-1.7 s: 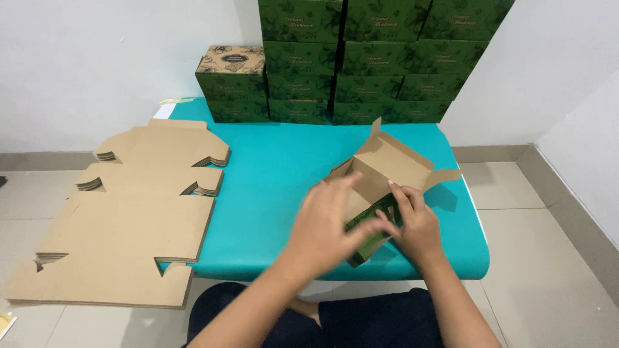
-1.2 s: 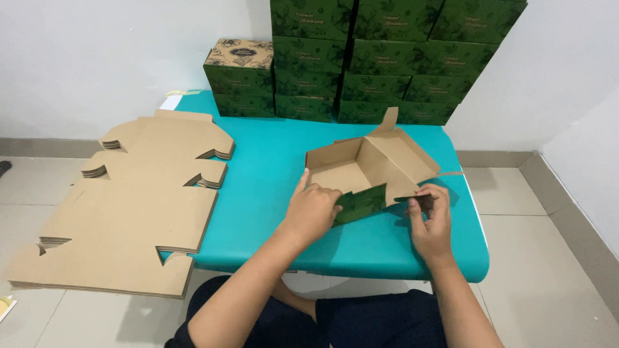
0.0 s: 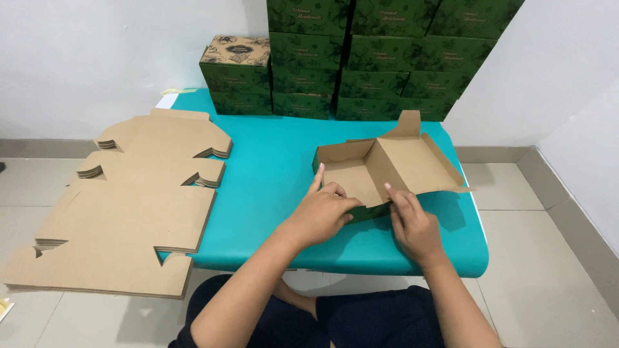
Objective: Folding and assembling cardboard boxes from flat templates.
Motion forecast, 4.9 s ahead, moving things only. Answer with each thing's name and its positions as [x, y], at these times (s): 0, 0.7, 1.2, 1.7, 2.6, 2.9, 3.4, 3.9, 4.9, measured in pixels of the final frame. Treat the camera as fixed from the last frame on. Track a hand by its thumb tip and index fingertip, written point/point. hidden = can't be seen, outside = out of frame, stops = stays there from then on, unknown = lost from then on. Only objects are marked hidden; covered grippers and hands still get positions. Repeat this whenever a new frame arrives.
green and kraft floral cardboard box: [375, 176] [377, 174] [374, 174] [373, 172] [341, 157] [341, 152] [348, 155] [350, 156] [350, 161]
left hand: [353, 215]/[359, 205] [354, 217]/[360, 208] [351, 208]/[353, 197] [369, 212]/[368, 178] [317, 132]/[312, 124] [312, 138]/[309, 127] [318, 145]/[313, 132] [323, 147]/[318, 129] [318, 167]/[319, 130]
right hand: [394, 206]/[383, 188] [382, 210]/[371, 198] [380, 210]/[370, 194] [382, 211]/[374, 197] [374, 157]/[371, 160] [404, 142]/[395, 141] [421, 133]/[393, 129] [388, 145]/[386, 138] [394, 152]/[392, 130]

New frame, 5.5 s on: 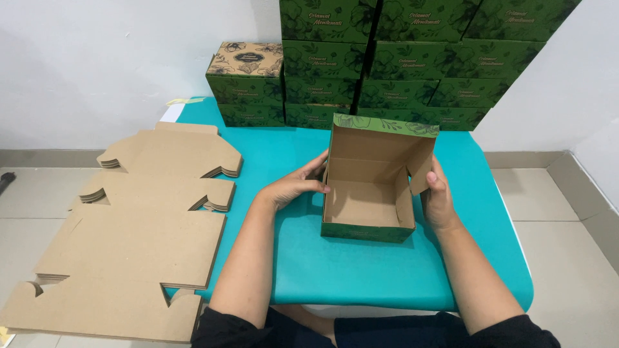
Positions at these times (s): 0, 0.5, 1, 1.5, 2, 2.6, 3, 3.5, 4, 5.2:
left hand: [337, 192]/[336, 145] [335, 192]/[337, 146] [336, 192]/[335, 148] [337, 193]/[338, 147] [335, 192]/[335, 149] [333, 204]/[338, 155] [337, 204]/[343, 152] [330, 198]/[330, 155] [330, 197]/[330, 152] [325, 206]/[335, 150]
right hand: [429, 170]/[420, 140] [431, 173]/[419, 142] [430, 173]/[416, 138] [427, 182]/[446, 138] [430, 187]/[413, 158] [433, 176]/[419, 153] [417, 199]/[410, 195] [422, 135]/[415, 105] [348, 141]/[316, 120] [337, 201]/[327, 188]

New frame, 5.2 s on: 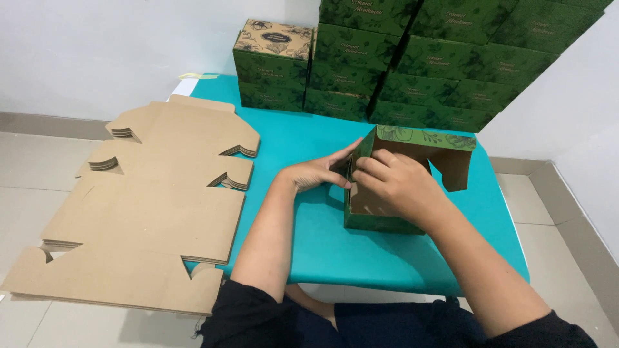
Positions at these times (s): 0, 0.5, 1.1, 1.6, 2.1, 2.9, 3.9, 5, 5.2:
green and kraft floral cardboard box: [401, 180] [403, 183] [397, 198] [405, 194] [405, 199] [403, 203] [401, 191] [406, 199] [416, 206]
left hand: [356, 192]/[365, 140] [357, 191]/[365, 139] [355, 168]/[369, 154] [357, 178]/[366, 162] [350, 176]/[368, 158] [359, 175]/[356, 144] [349, 170]/[347, 154] [357, 186]/[358, 152] [361, 201]/[371, 156]
right hand: [364, 189]/[358, 176] [363, 192]/[353, 183] [440, 208]/[451, 208] [452, 186]/[454, 214] [456, 191]/[460, 221] [448, 203]/[448, 220] [433, 208]/[437, 201] [436, 205]/[438, 208] [452, 209]/[460, 161]

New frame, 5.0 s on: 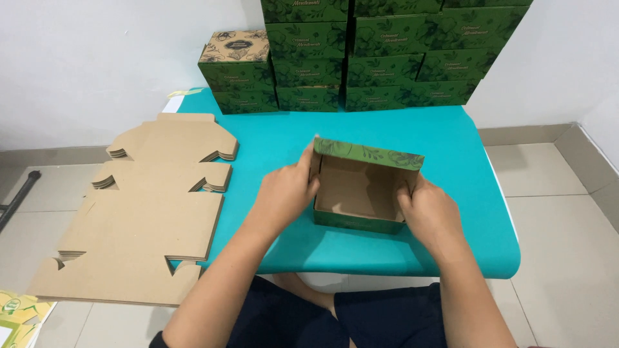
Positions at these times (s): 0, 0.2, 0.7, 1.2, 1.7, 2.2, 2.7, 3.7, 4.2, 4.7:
green and kraft floral cardboard box: [363, 185] [364, 191] [367, 198] [364, 198] [222, 64] [226, 23] [230, 28] stops
flat cardboard box template, green printed side: [147, 208] [147, 208] [147, 208] [147, 208] [147, 208] [147, 208] [153, 217] [163, 219] [236, 205] [358, 195]
left hand: [313, 178]/[312, 144] [315, 192]/[322, 147] [331, 223]/[340, 199] [337, 244]/[311, 200] [200, 104]/[161, 72] [198, 48]/[172, 19] [96, 211]/[98, 180] [6, 308]/[5, 285] [110, 306]/[115, 296] [274, 255]/[281, 249]
right hand: [402, 188]/[409, 190] [409, 190]/[410, 140] [414, 233]/[389, 202] [406, 236]/[422, 213] [277, 103]/[279, 71] [268, 55]/[277, 60] [228, 213]/[229, 199] [181, 285]/[156, 277] [297, 269]/[279, 259] [430, 299]/[441, 286]

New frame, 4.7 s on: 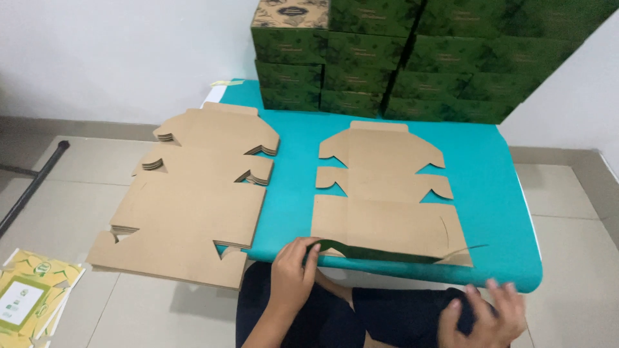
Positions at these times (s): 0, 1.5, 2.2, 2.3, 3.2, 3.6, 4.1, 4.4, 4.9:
flat cardboard box template, green printed side: [389, 198] [380, 195] [379, 223] [381, 227] [383, 204] [383, 202] [382, 202] [376, 198] [373, 196]
left hand: [317, 247]/[321, 242] [339, 273]/[348, 234] [342, 286]/[354, 256] [338, 291]/[353, 262] [388, 286]/[386, 236] [383, 288]/[370, 226] [376, 289]/[370, 226] [385, 288]/[370, 219] [390, 262]/[366, 216]
right hand: [458, 301]/[470, 291] [381, 277]/[386, 231] [395, 307]/[386, 269] [404, 303]/[389, 273] [393, 228]/[392, 202] [392, 255]/[414, 232] [402, 247]/[403, 226] [421, 228]/[423, 224] [425, 237]/[421, 227]

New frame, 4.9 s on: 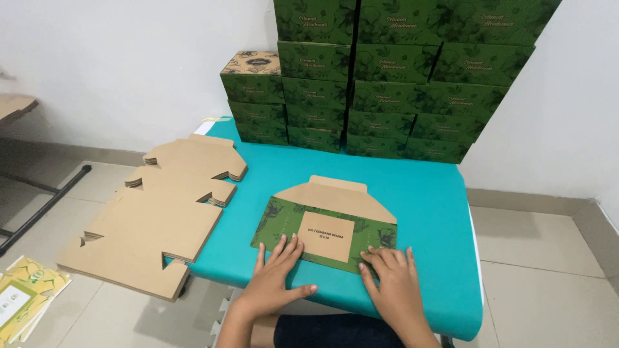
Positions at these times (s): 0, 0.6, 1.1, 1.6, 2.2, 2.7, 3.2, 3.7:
flat cardboard box template, green printed side: [329, 226] [329, 224] [328, 221] [327, 222] [335, 224] [347, 208] [340, 211] [339, 209]
left hand: [316, 286]/[304, 241] [316, 276]/[308, 238] [322, 291]/[306, 236] [275, 226]/[259, 203] [282, 248]/[271, 210] [293, 210]/[286, 179] [339, 299]/[322, 242] [333, 313]/[324, 244]
right hand: [361, 267]/[361, 257] [363, 265]/[366, 264] [364, 265]/[370, 269] [356, 269]/[369, 269] [349, 271]/[369, 238] [352, 262]/[346, 240] [345, 263]/[353, 234] [367, 262]/[367, 252]

